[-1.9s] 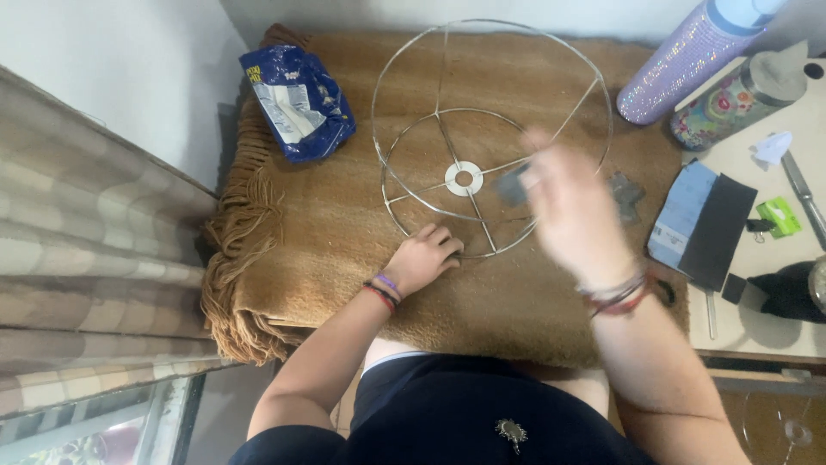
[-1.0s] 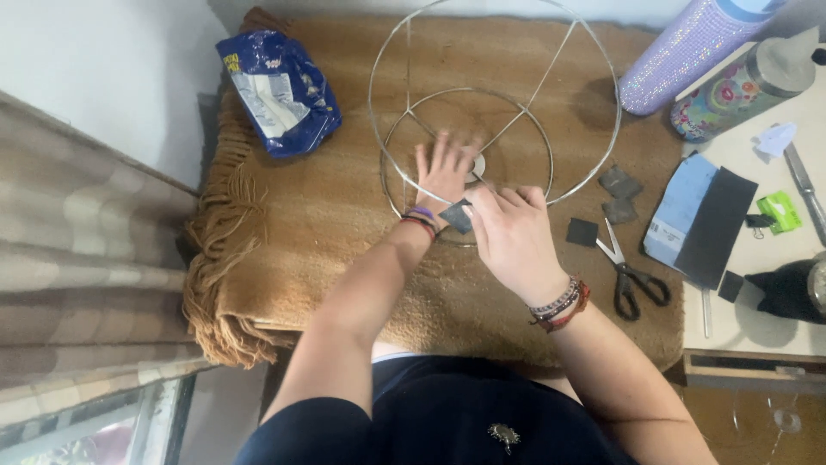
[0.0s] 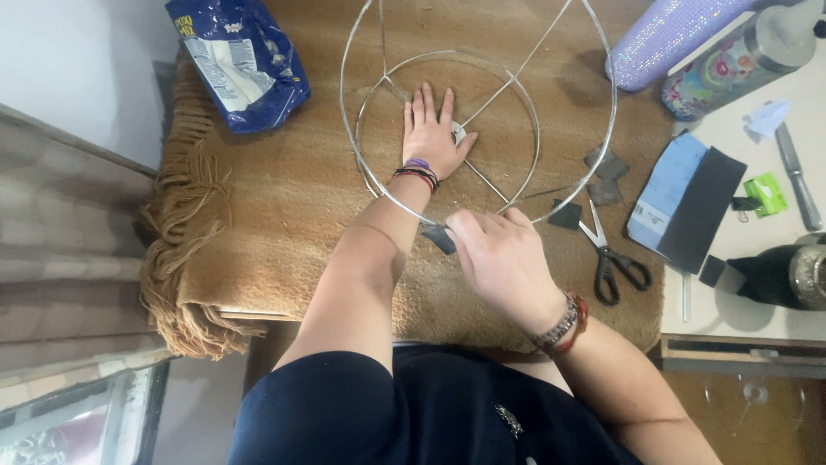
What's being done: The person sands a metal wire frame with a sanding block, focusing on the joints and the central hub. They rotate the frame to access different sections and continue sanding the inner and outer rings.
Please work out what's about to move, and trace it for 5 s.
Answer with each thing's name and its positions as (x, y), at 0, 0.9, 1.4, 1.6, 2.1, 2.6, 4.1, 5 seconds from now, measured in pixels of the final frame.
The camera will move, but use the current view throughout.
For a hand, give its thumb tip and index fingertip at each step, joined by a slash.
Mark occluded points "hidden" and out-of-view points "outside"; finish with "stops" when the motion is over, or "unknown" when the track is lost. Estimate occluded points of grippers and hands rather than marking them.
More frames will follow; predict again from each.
metal wire lampshade frame: (467, 114) (463, 96) (464, 106) (464, 92) (460, 101) (506, 14) (465, 161) (475, 174)
folded gray and blue sandpaper piece: (439, 238) (421, 210) (423, 232) (426, 206) (590, 97) (665, 94) (570, 207) (548, 194)
left hand: (476, 131)/(449, 87) (488, 120)/(499, 87) (489, 122)/(498, 89) (489, 122)/(497, 90) (349, 162)/(360, 162) (346, 87)/(345, 44) (391, 149)/(386, 90) (469, 193)/(498, 132)
right hand: (454, 228)/(461, 233) (440, 200)/(443, 206) (446, 230)/(442, 230) (446, 204)/(449, 204) (605, 86)/(603, 88) (672, 96)/(667, 89) (579, 210)/(581, 195) (556, 189)/(548, 183)

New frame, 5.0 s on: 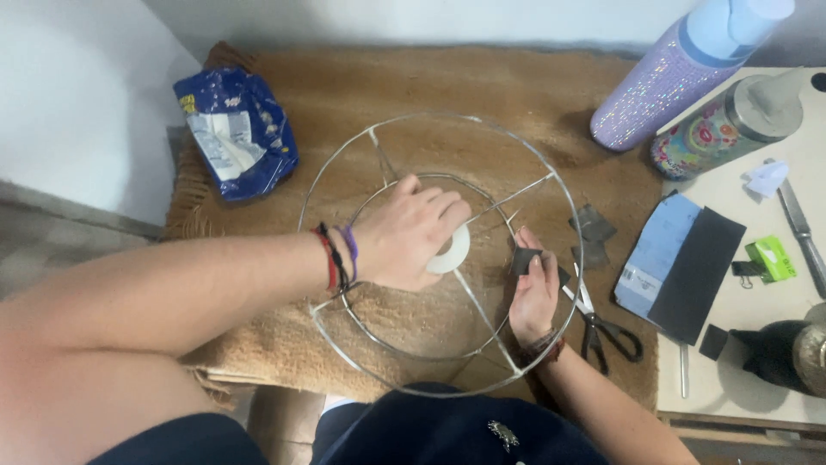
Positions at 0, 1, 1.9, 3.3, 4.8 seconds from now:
metal wire lampshade frame: (439, 256) (435, 247) (420, 244) (396, 256) (237, 327)
folded gray and blue sandpaper piece: (527, 261) (507, 256) (490, 264) (499, 346) (432, 444)
left hand: (435, 272)/(460, 216) (439, 271)/(461, 211) (284, 211)/(289, 174) (368, 355)/(364, 324) (324, 449)/(349, 429)
right hand: (535, 256)/(527, 250) (520, 252)/(512, 244) (501, 253)/(501, 251) (502, 347)/(504, 333) (431, 450)/(431, 423)

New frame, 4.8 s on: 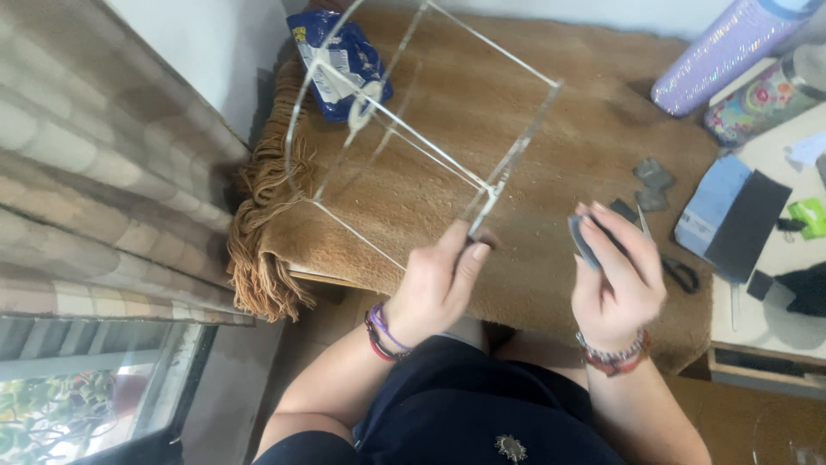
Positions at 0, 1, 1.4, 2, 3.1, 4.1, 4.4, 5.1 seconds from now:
metal wire lampshade frame: (419, 136) (528, 155) (528, 151) (535, 147) (553, 114) (472, 152) stops
folded gray and blue sandpaper piece: (585, 240) (577, 278) (625, 245) (585, 272) (646, 185) (605, 260) (596, 268) (599, 261)
left hand: (481, 248)/(494, 245) (543, 283)/(550, 301) (549, 284)/(552, 304) (552, 287)/(555, 290) (528, 230)/(521, 245) (547, 284)/(540, 297) stops
right hand: (584, 244)/(584, 223) (567, 273)/(581, 268) (594, 258)/(589, 244) (572, 277)/(572, 283) (641, 181)/(637, 175) (595, 269)/(578, 272) (576, 281)/(566, 290) (596, 274)/(577, 257)

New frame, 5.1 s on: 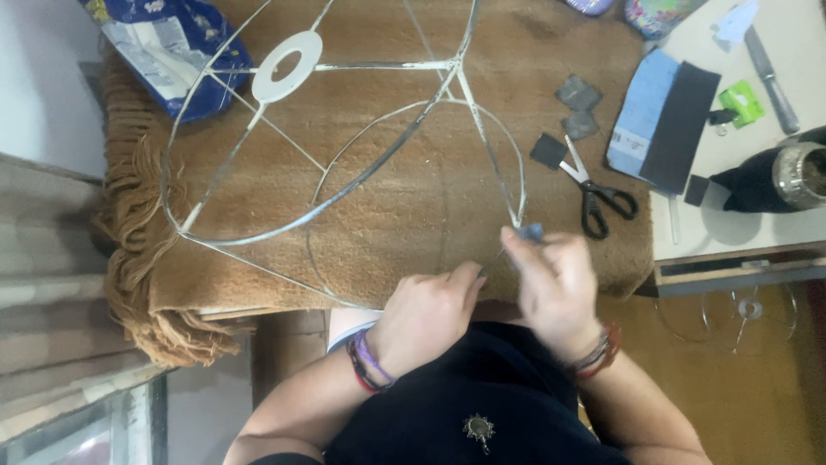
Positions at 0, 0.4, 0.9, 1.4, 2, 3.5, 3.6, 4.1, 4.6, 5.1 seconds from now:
metal wire lampshade frame: (351, 139) (351, 139) (348, 130) (370, 132) (427, 112) (421, 153) (417, 152) (397, 120) (481, 164) (469, 166)
folded gray and blue sandpaper piece: (527, 238) (499, 265) (496, 257) (538, 227) (534, 235) (595, 209) (647, 212) (553, 174) (572, 212) (528, 227)
left hand: (475, 279)/(471, 290) (470, 281)/(466, 288) (462, 279)/(463, 278) (472, 290)/(479, 269) (462, 284)/(456, 289) (367, 262)/(399, 274) (368, 261)/(409, 259) (357, 257)/(386, 242) (360, 280)/(405, 268) (427, 281)/(416, 240)
right hand: (525, 253)/(502, 238) (524, 254)/(506, 238) (493, 265)/(471, 257) (542, 237)/(522, 230) (537, 249)/(518, 236) (610, 228)/(599, 219) (632, 212)/(628, 202) (556, 180)/(560, 151) (564, 212)/(570, 204) (523, 232)/(515, 223)

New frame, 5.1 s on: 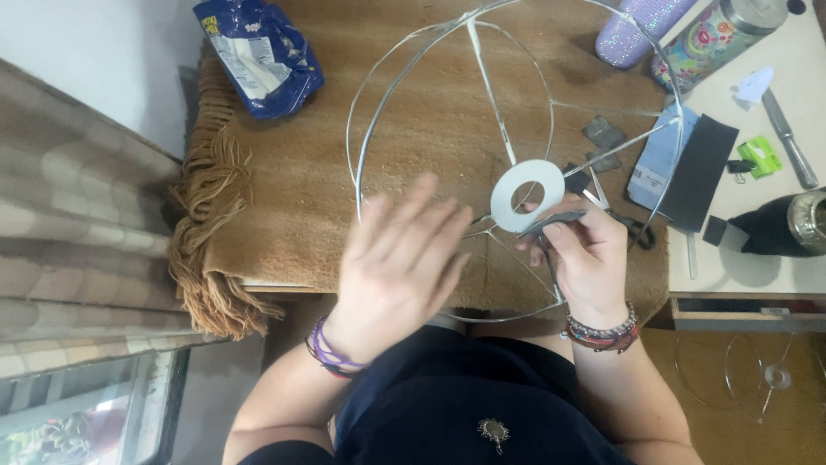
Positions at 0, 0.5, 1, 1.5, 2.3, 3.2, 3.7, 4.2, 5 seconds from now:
metal wire lampshade frame: (506, 165) (515, 179) (505, 170) (500, 164) (503, 166) (489, 173) stops
folded gray and blue sandpaper piece: (552, 222) (588, 205) (531, 210) (501, 207) (529, 145) (504, 158) (507, 163) (491, 173) (461, 166)
left hand: (462, 253)/(458, 213) (471, 265)/(487, 245) (461, 258)/(476, 240) (453, 255)/(464, 246) (445, 204)/(452, 203) (438, 160)/(437, 166) (433, 162)/(440, 166) (430, 161)/(443, 164) (436, 162)/(435, 167)
right hand: (549, 225)/(541, 219) (572, 224)/(577, 220) (531, 228)/(515, 221) (514, 232)/(499, 217) (539, 181)/(522, 168) (529, 188)/(503, 171) (536, 194)/(509, 176) (527, 180)/(497, 170) (493, 173)/(466, 163)

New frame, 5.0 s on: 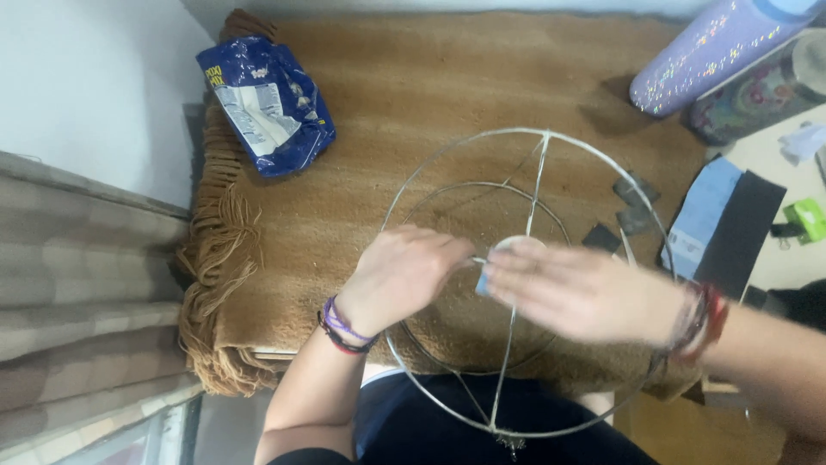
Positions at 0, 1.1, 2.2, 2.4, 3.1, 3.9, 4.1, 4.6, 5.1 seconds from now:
folded gray and blue sandpaper piece: (487, 280) (486, 288) (611, 217) (572, 232) (543, 247) (561, 264) (530, 240) (554, 256) (564, 265)
left hand: (458, 265)/(457, 268) (468, 257)/(466, 266) (459, 257)/(450, 269) (459, 258)/(453, 266) (461, 254)/(470, 262) stops
right hand: (521, 290)/(492, 279) (522, 292)/(495, 287) (623, 228)/(604, 219) (579, 248)/(572, 234) (524, 246)/(552, 262) (528, 259)/(571, 276) (512, 240)/(554, 260) (527, 251)/(567, 270) (527, 256)/(573, 280)

